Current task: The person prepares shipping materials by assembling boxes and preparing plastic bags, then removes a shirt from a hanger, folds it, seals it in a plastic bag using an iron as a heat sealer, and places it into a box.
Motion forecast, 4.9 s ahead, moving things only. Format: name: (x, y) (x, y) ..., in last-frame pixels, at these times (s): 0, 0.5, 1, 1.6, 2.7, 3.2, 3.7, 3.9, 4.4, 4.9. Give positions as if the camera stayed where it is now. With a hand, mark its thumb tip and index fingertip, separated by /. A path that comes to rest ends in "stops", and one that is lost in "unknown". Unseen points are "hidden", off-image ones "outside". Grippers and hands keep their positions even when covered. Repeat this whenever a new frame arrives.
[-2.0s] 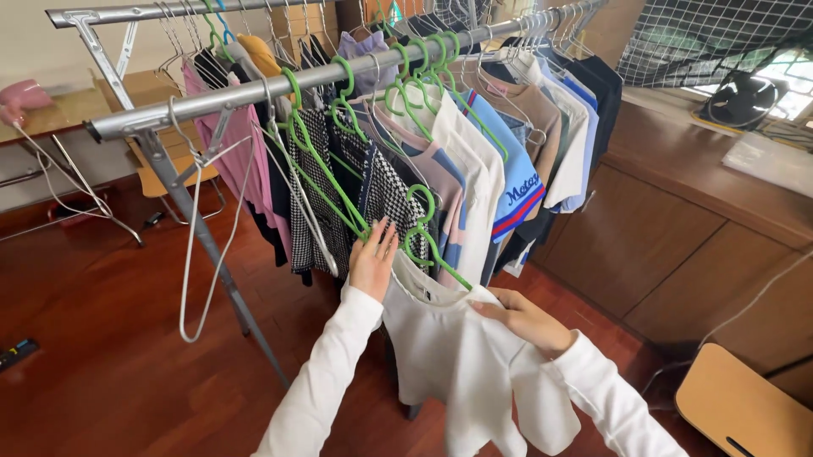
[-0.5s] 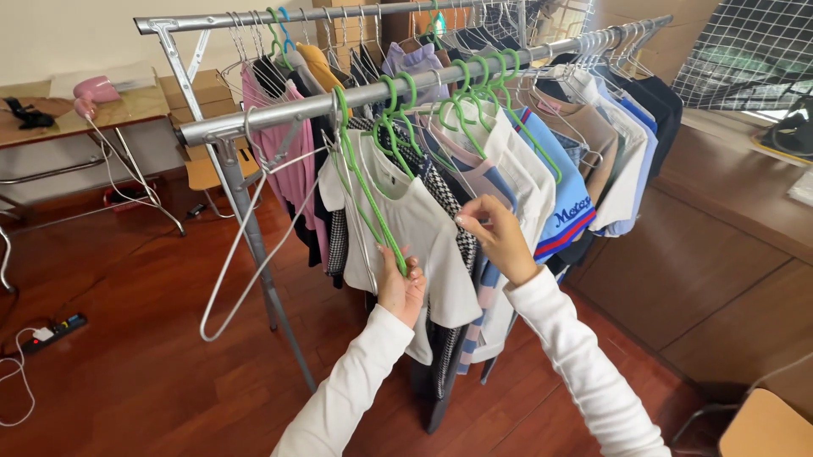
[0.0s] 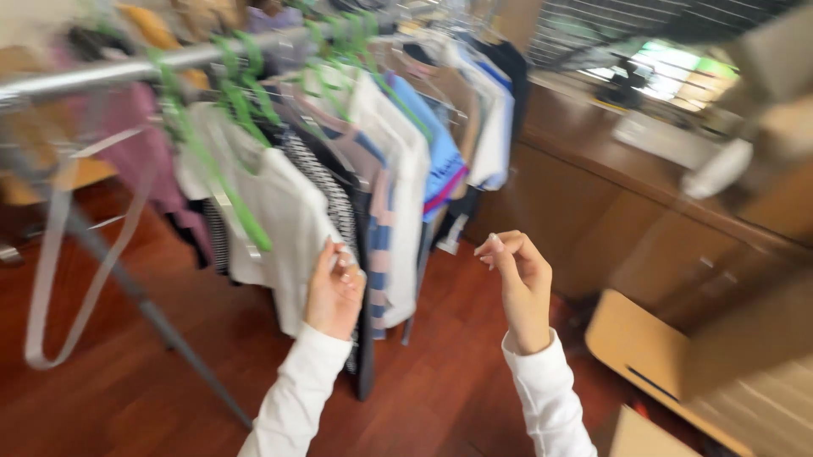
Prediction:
left hand: (322, 242)/(340, 249) (464, 290)/(468, 304) outside outside unknown
right hand: (493, 240)/(490, 270) outside outside unknown

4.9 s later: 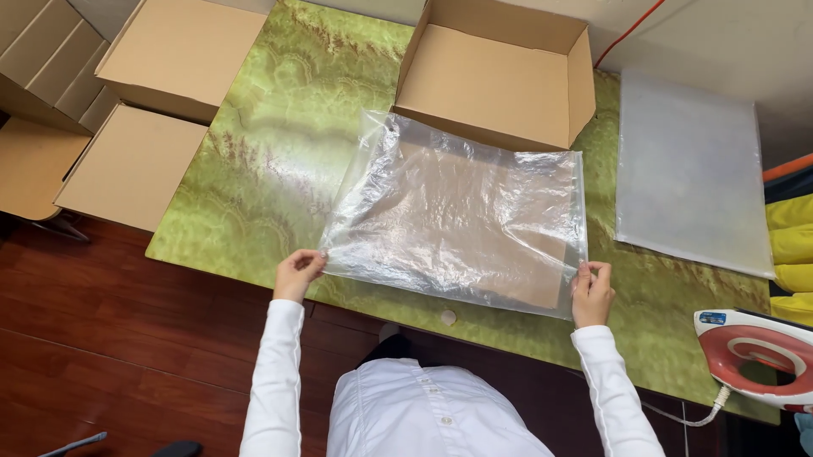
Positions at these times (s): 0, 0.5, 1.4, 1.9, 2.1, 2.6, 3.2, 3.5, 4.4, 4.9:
clear plastic zip bag: (457, 213) (451, 217) (456, 247) (454, 267) (450, 280) (474, 277) (461, 243) (470, 247) (684, 182) (693, 169)
left hand: (325, 258)/(321, 256) (323, 238)/(322, 240) (323, 247)/(320, 244) (337, 208)/(336, 209) (334, 183)/(333, 183) (360, 186)/(360, 191) (368, 137)/(366, 138) (395, 160)/(392, 158) (625, 62)/(625, 80) (604, 167)/(583, 167)
right hand: (584, 264)/(584, 268) (570, 255)/(569, 260) (590, 273)/(591, 277) (587, 248)/(585, 252) (586, 230)/(586, 233) (611, 222)/(613, 227) (586, 252)/(588, 250) (589, 267)/(587, 265) (782, 244)/(783, 247) (717, 238)/(717, 237)

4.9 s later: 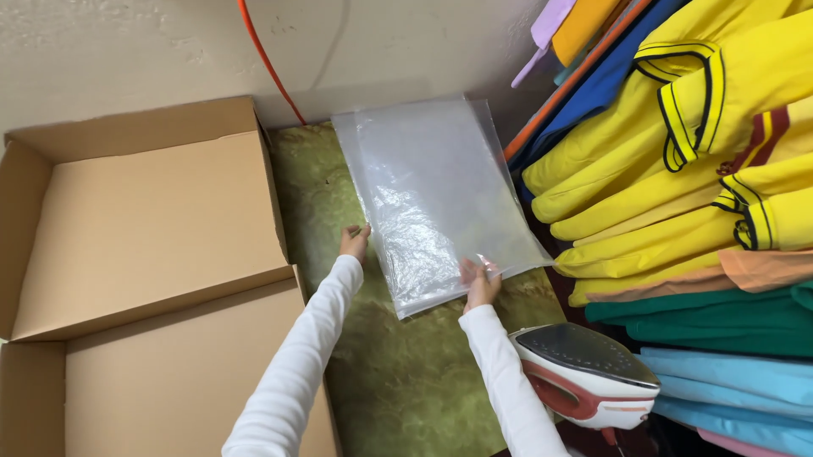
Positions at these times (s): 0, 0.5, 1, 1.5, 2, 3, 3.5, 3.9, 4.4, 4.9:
clear plastic zip bag: (438, 203) (435, 212) (427, 198) stops
left hand: (370, 226)/(356, 228) (374, 241)/(364, 238) (383, 244)/(369, 241) (397, 249)/(370, 231) (401, 251)/(376, 234) (419, 238)/(402, 213) (428, 229)/(405, 207) (407, 155)/(395, 137) (372, 141)/(362, 124) (369, 143)/(360, 126)
right hand: (486, 265)/(487, 260) (486, 279)/(485, 273) (477, 260)/(477, 257) (450, 258)/(467, 241) (475, 226)/(498, 213) (429, 215)/(431, 194) (470, 172)/(479, 152) (468, 170)/(478, 151) (395, 152)/(390, 133) (446, 113)/(455, 98)

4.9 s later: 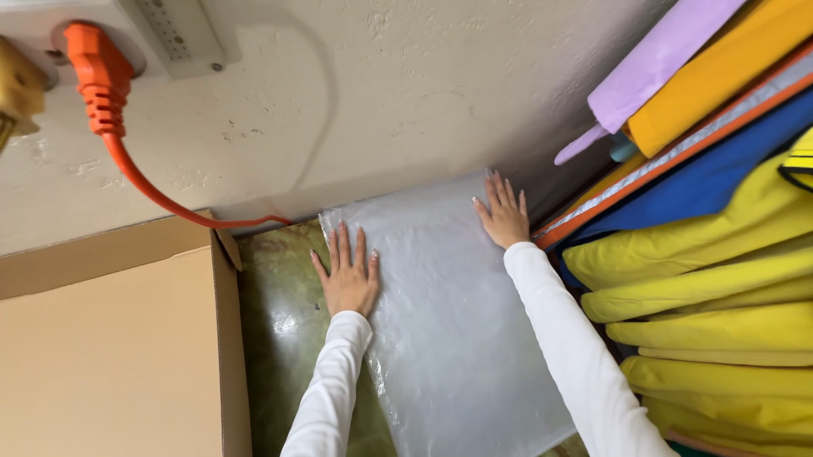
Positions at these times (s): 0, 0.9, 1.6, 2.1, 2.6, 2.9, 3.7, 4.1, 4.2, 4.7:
brown cardboard mailer box: (114, 368) (114, 368) (114, 368) (114, 368) (114, 368) outside outside hidden hidden hidden
left hand: (374, 255)/(362, 230) (438, 374)/(418, 343) outside/(411, 424) outside outside outside outside unknown
right hand: (475, 201)/(485, 179) (489, 322)/(498, 296) (520, 355)/(544, 336) outside outside outside outside unknown

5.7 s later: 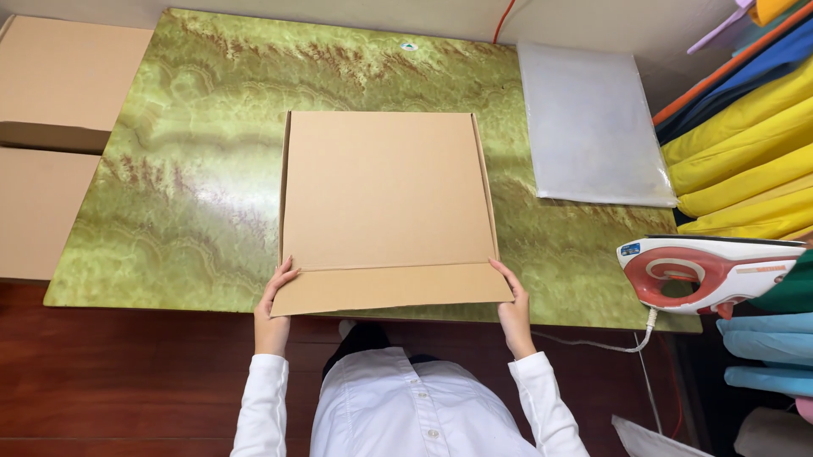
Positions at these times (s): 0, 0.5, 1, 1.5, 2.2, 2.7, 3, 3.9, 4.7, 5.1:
brown cardboard mailer box: (387, 209) (389, 211) (387, 208) (389, 199) (293, 193) (11, 255) outside outside (4, 47) (51, 52)
left hand: (290, 307)/(299, 270) (290, 326)/(304, 269) (327, 326)/(305, 265) (324, 295)/(300, 255) (236, 303)/(208, 280) outside outside outside outside outside/(2, 115)
right hand: (497, 298)/(489, 260) (499, 310)/(494, 257) (498, 315)/(492, 255) (464, 277)/(475, 240) (390, 240)/(415, 208) (140, 267)/(176, 245) outside/(3, 271) (50, 134)/(51, 161) (55, 145)/(43, 157) (64, 163)/(48, 176)

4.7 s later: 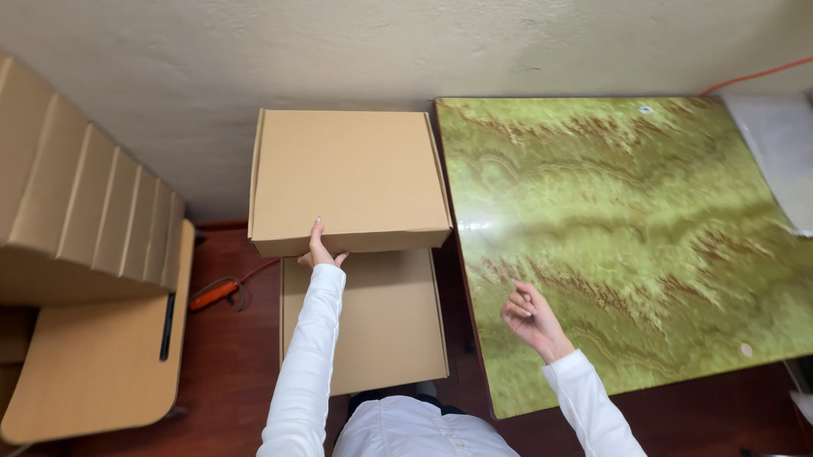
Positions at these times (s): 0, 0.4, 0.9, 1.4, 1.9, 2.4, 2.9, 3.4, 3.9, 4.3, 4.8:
brown cardboard mailer box: (368, 320) (368, 320) (368, 320) (368, 320) (366, 309) (355, 316) (410, 319) (541, 287) (602, 229) (603, 224) (659, 222)
left hand: (320, 221)/(301, 254) (313, 206)/(310, 237) (310, 235)/(315, 247) (258, 341)/(264, 336) (299, 308)/(295, 319) (275, 340)/(277, 340) (323, 397)/(317, 374) (538, 322)/(505, 319) (583, 222)/(559, 230) (573, 242)/(575, 247) (612, 264)/(614, 260)
right hand: (517, 285)/(531, 301) (537, 301)/(548, 319) (502, 289)/(514, 305) (441, 312)/(440, 308) (425, 310)/(448, 302) (422, 312)/(432, 307) (574, 357)/(544, 342) (760, 411)/(727, 400) (782, 319)/(741, 309) (746, 293)/(723, 298) outside

